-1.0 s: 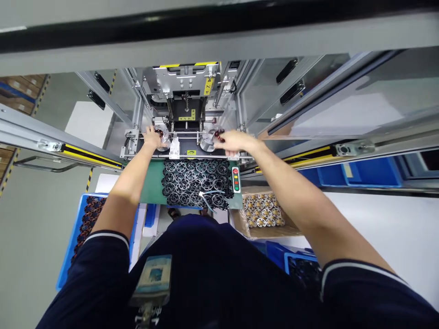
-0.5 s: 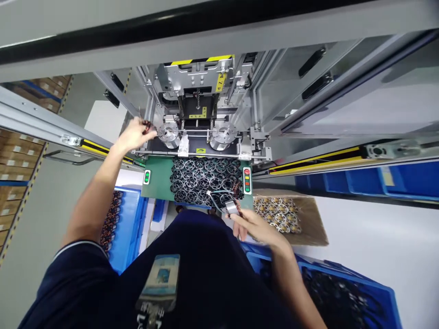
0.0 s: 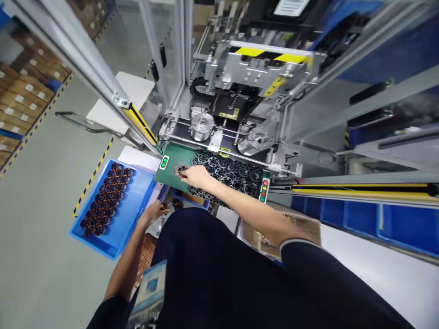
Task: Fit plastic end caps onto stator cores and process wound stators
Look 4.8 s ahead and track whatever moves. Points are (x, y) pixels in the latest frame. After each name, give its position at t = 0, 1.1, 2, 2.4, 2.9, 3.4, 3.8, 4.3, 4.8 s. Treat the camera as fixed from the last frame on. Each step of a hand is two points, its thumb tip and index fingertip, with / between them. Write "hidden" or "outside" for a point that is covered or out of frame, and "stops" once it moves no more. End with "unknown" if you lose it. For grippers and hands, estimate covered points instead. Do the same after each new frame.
copper-wound stator: (163, 207) (179, 171) (184, 173) stops
copper-wound stator: (182, 172) (186, 164) stops
steel stator core with black end caps: hidden hidden (209, 179) (213, 185) (212, 193) (211, 197) (218, 202) (217, 204) (210, 213)
steel stator core with black end caps: hidden hidden (232, 184) (268, 197) (268, 203) (262, 207) (251, 198) (258, 191) (276, 135)
left hand: (171, 213)/(169, 208) (182, 185)/(178, 173) (215, 182)/(212, 179) (217, 192)/(206, 191) (218, 202)/(205, 201) (219, 206)/(202, 205) (227, 215)/(209, 211) (224, 215)/(205, 212) (215, 219)/(203, 219)
right hand: (181, 181)/(184, 178) (216, 210)/(213, 209) (227, 186)/(226, 186) (274, 206)/(260, 179) (264, 222)/(264, 185) (266, 212)/(259, 195) (261, 190)/(243, 183) (262, 201)/(248, 170) (271, 144)/(277, 130)

